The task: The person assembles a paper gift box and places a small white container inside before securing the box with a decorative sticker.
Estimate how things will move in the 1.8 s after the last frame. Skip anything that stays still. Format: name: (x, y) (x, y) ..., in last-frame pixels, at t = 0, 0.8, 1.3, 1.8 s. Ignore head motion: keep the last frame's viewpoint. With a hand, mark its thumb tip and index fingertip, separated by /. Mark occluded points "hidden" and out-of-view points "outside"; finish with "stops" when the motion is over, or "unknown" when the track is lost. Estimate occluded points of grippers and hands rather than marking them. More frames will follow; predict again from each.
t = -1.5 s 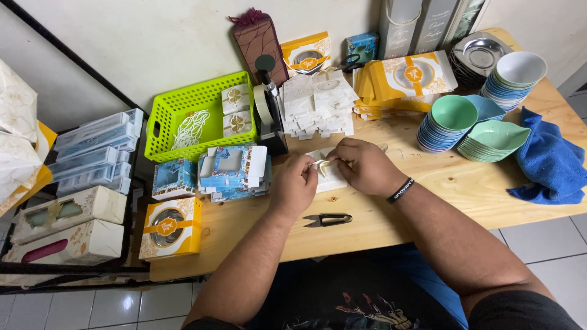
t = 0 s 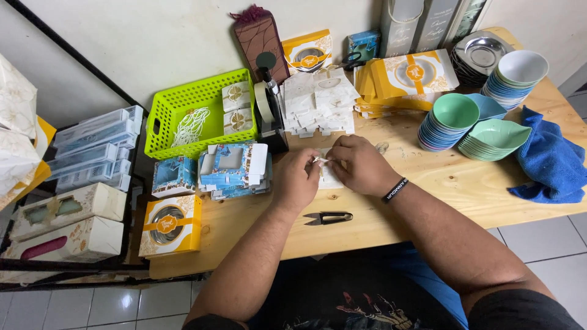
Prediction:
left hand: (321, 164)/(317, 154) (319, 177)/(323, 154) (329, 189)/(322, 159) (328, 189)/(324, 160)
right hand: (332, 164)/(331, 161) (328, 182)/(333, 163) (333, 184)/(337, 164) (335, 189)/(337, 166)

